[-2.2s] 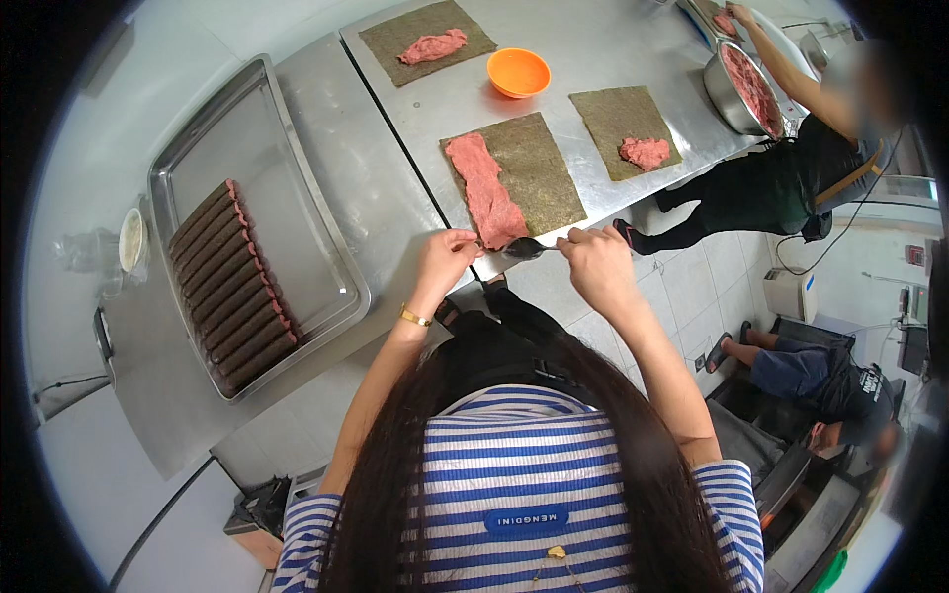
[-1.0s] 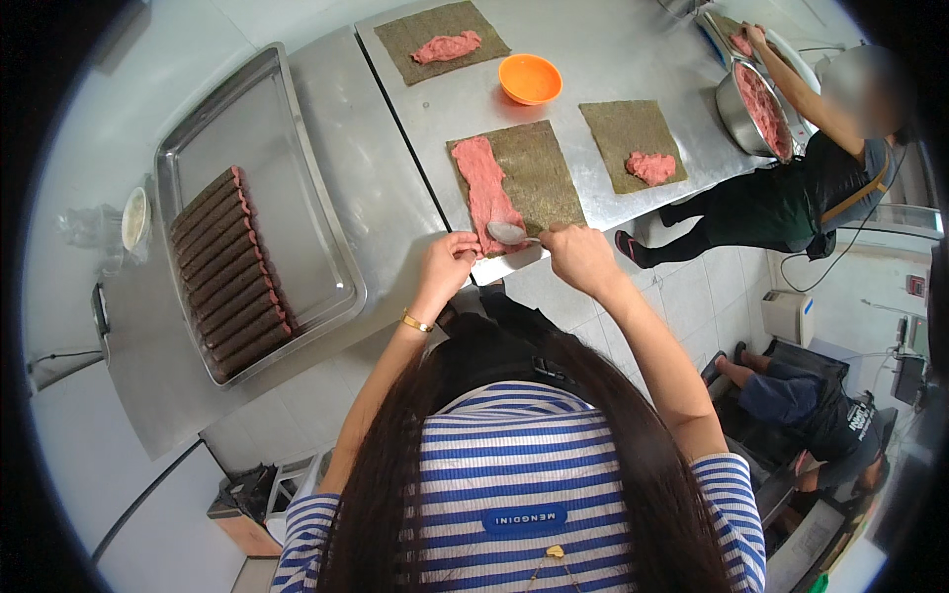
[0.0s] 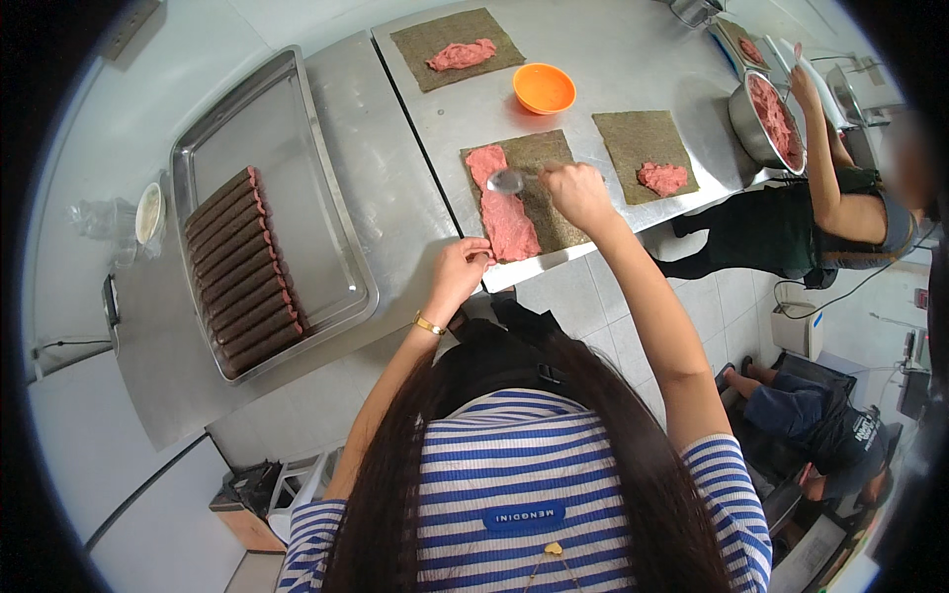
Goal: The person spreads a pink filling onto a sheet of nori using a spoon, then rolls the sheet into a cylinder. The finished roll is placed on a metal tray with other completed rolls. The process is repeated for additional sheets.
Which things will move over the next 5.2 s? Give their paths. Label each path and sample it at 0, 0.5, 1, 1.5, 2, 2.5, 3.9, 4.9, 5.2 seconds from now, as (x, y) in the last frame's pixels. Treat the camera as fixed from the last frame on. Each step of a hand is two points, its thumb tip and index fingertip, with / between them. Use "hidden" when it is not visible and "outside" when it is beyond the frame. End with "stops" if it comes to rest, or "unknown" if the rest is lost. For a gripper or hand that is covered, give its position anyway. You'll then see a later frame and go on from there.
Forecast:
metal spoon: (522, 178) (536, 239) (521, 255) (532, 249) (550, 260) (536, 251) (526, 217) (521, 140) (501, 143)
left hand: (482, 255)/(488, 246) (478, 249)/(485, 240) (475, 242)/(481, 230) (472, 241)/(480, 232) (490, 263)/(485, 249) (487, 265)/(485, 253) (474, 247)/(474, 226) (460, 182)/(454, 172) (460, 180)/(453, 170)
right hand: (556, 183)/(547, 178) (568, 260)/(563, 258) (547, 285)/(543, 280) (562, 270)/(555, 262) (580, 268)/(574, 259) (568, 257)/(560, 249) (557, 224)/(555, 224) (555, 156)/(551, 151) (527, 148)/(531, 151)

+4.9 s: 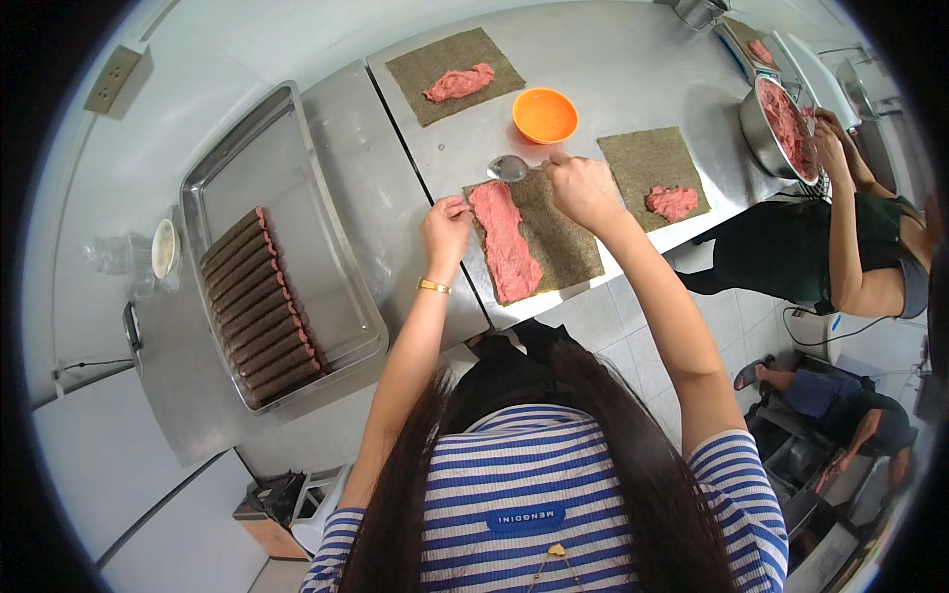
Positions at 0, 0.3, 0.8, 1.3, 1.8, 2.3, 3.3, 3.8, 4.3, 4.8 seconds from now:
metal spoon: (525, 168) (505, 172) (533, 169) (490, 198) (512, 187) (530, 205) (560, 281) (562, 283) (570, 297) (552, 267)
left hand: (467, 211)/(460, 200) (467, 208)/(459, 197) (467, 206)/(460, 195) (460, 208)/(459, 194) (453, 203)/(453, 191) (528, 164)/(525, 161) (478, 287)/(477, 271) (503, 287)/(496, 268) stops
right hand: (560, 183)/(555, 177) (531, 175)/(535, 178) (557, 174)/(560, 176) (518, 216)/(522, 216) (543, 208)/(542, 207) (552, 218)/(547, 215) (585, 303)/(578, 300) (577, 303)/(575, 298) (586, 318)/(581, 309) (564, 287)/(563, 286)

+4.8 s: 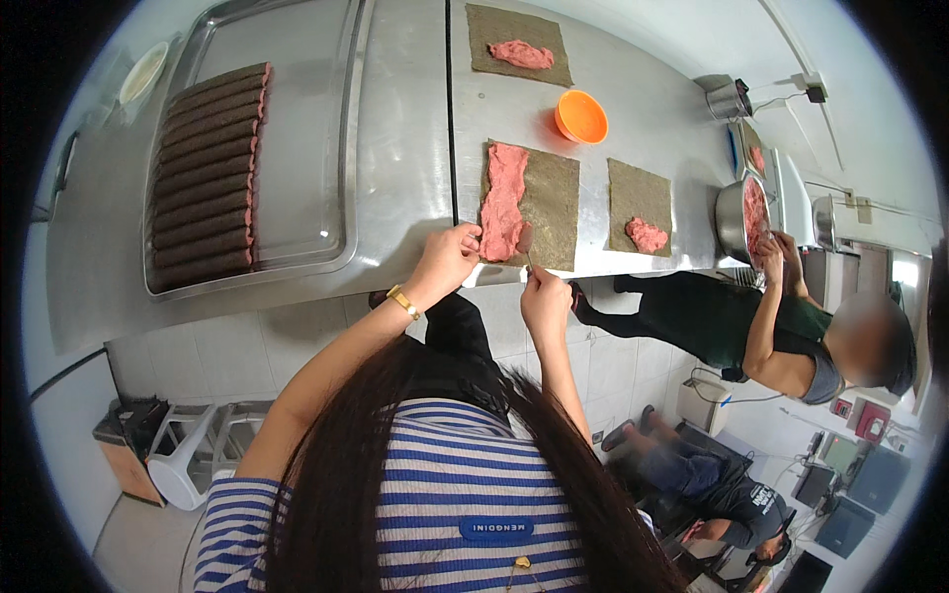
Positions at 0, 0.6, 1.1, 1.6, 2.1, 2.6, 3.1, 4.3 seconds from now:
metal spoon: (526, 252) (552, 208) (517, 272) (527, 263) (539, 206) (549, 256) (552, 204) (522, 232)
left hand: (473, 252)/(477, 232) (472, 256)/(477, 234) (470, 254)/(476, 235) (470, 237)/(477, 204) stops
right hand: (533, 274)/(530, 274) (559, 237)/(555, 231) (542, 299)/(534, 286) (535, 285)/(531, 286) (545, 234)/(541, 233) (572, 276)/(566, 264) (584, 224)/(572, 212) (551, 249)/(547, 247)

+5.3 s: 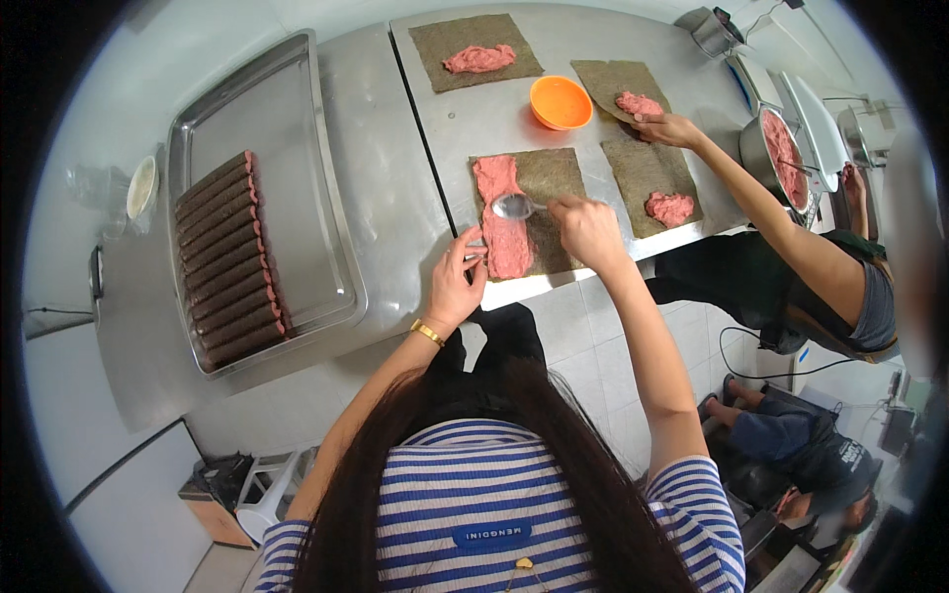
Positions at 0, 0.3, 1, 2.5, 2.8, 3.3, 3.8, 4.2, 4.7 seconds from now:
metal spoon: (529, 206) (529, 163) (552, 253) (532, 162) (533, 209) (534, 177) (521, 182) (524, 223) (527, 257)
left hand: (479, 262)/(476, 226) (479, 263)/(474, 226) (477, 270)/(467, 230) (489, 286)/(485, 257) (491, 285)/(485, 256) (491, 285)/(487, 257) (488, 284)/(484, 255) (481, 287)/(478, 259) (475, 283)/(472, 254)
right hand: (565, 219)/(558, 214) (564, 182)/(560, 176) (571, 280)/(567, 276) (548, 190)/(547, 194) (544, 233)/(545, 224) (548, 211)/(547, 200) (538, 219)/(540, 202) (545, 259)/(542, 242) (551, 298)/(548, 284)

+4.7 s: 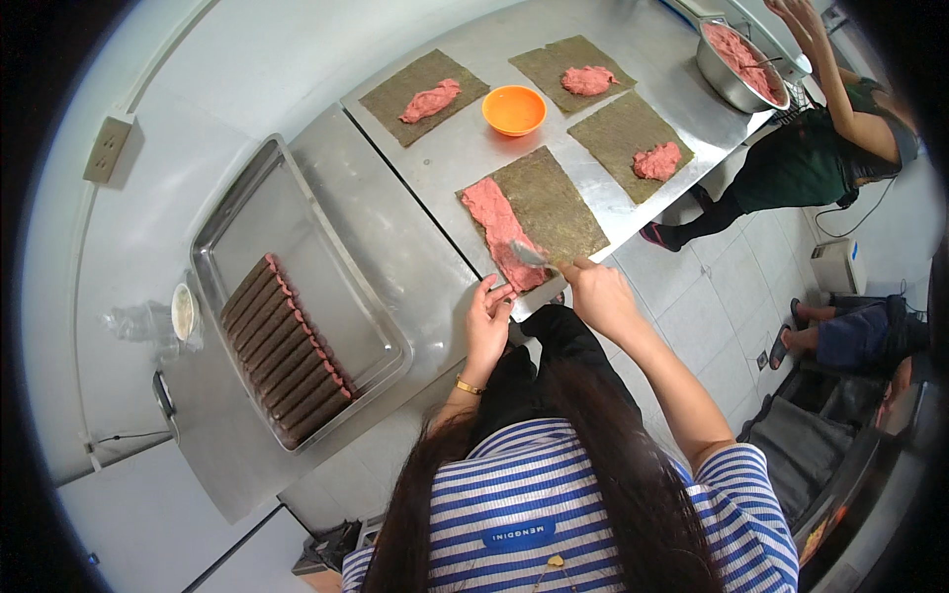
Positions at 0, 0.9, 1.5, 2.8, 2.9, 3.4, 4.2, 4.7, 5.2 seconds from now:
metal spoon: (541, 261) (557, 283) (568, 279) (576, 272) (568, 277) (583, 268) (560, 269) (525, 208) (519, 210)
right hand: (576, 290)/(570, 279) (588, 308)/(585, 300) (591, 290)/(599, 290) (607, 290)/(593, 264) (603, 294)/(587, 267) (611, 280)/(599, 257) (584, 289)/(579, 287) (546, 218)/(545, 222) (546, 230)/(544, 223)

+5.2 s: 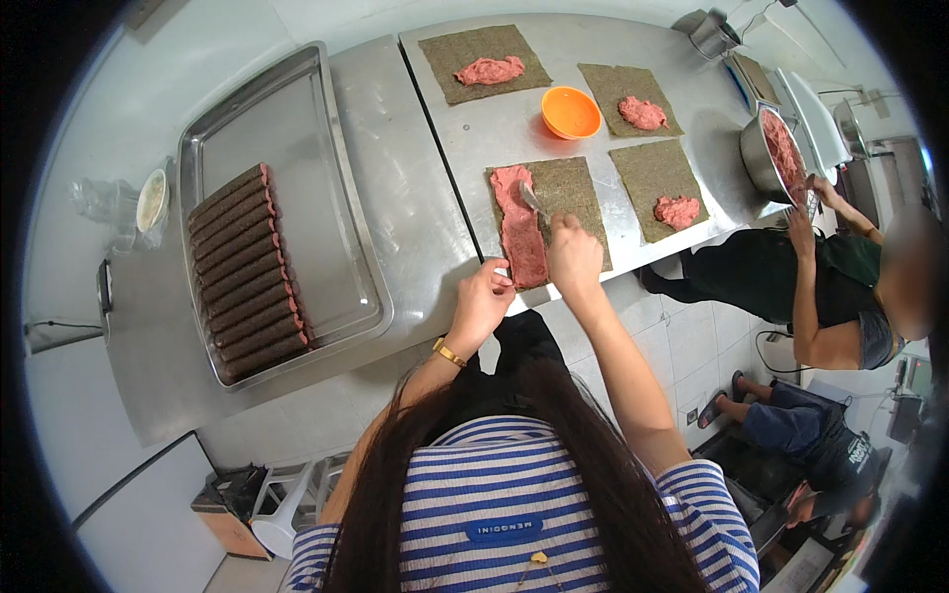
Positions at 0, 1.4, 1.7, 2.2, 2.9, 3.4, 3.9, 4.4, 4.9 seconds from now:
metal spoon: (538, 208) (535, 202) (531, 230) (540, 248) (548, 258) (565, 287) (552, 270) (542, 205) (529, 186)
left hand: (510, 287)/(506, 265) (506, 293)/(502, 270) (499, 290)/(501, 268) (482, 284)/(488, 266) (500, 293)/(498, 268) (504, 291)/(500, 266) stops
right hand: (558, 235)/(558, 228) (565, 228)/(563, 227) (554, 254)/(554, 249) (570, 266)/(567, 260) (576, 286)/(568, 268) (584, 314)/(578, 310) (566, 287)/(561, 286) (555, 218)/(554, 220) (540, 215)/(545, 214)

